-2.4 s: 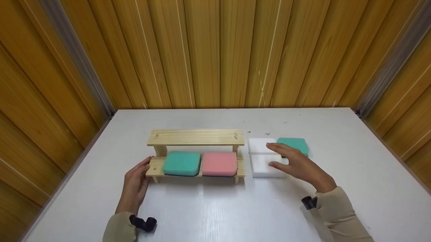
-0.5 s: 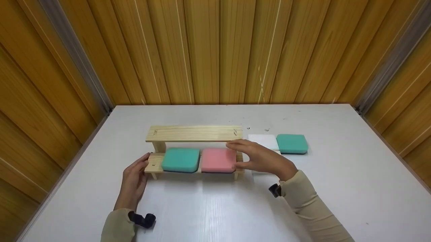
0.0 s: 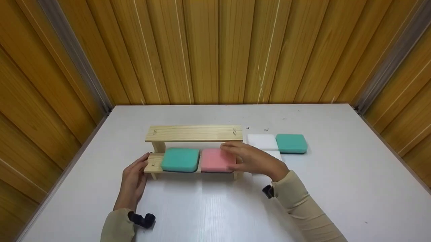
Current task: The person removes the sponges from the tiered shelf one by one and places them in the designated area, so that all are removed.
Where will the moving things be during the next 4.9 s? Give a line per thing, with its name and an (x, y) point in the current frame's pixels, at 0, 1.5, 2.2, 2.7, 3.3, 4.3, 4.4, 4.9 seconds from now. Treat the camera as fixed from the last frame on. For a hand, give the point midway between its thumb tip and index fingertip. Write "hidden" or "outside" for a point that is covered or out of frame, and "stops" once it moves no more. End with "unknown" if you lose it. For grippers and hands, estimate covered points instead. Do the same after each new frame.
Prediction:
pink sponge: (218, 160) (218, 161) (218, 162) (218, 162) (220, 162) (229, 162) (230, 162) (241, 160)
right hand: (228, 161) (224, 165) (225, 165) (224, 166) (226, 166) (236, 167) (238, 167) (248, 163)

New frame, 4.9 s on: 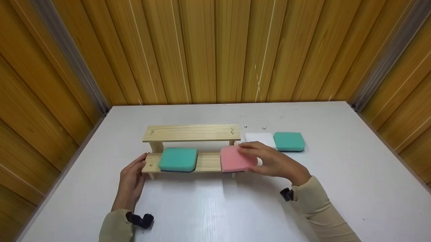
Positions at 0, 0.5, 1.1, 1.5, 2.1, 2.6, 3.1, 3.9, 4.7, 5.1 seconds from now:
pink sponge: (239, 159) (250, 156) (263, 156) (270, 157) (280, 155) (285, 154) (291, 154) (297, 153) (298, 157) (297, 158)
right hand: (246, 162) (258, 160) (272, 160) (278, 161) (288, 158) (293, 157) (299, 156) (306, 156) (306, 158) (306, 159)

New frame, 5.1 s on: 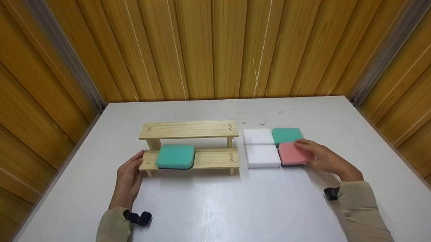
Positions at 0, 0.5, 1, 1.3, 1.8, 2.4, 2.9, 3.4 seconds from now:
right hand: (304, 155) (304, 156) (302, 158) (301, 157) (304, 155) (297, 147) (290, 142) (272, 138)

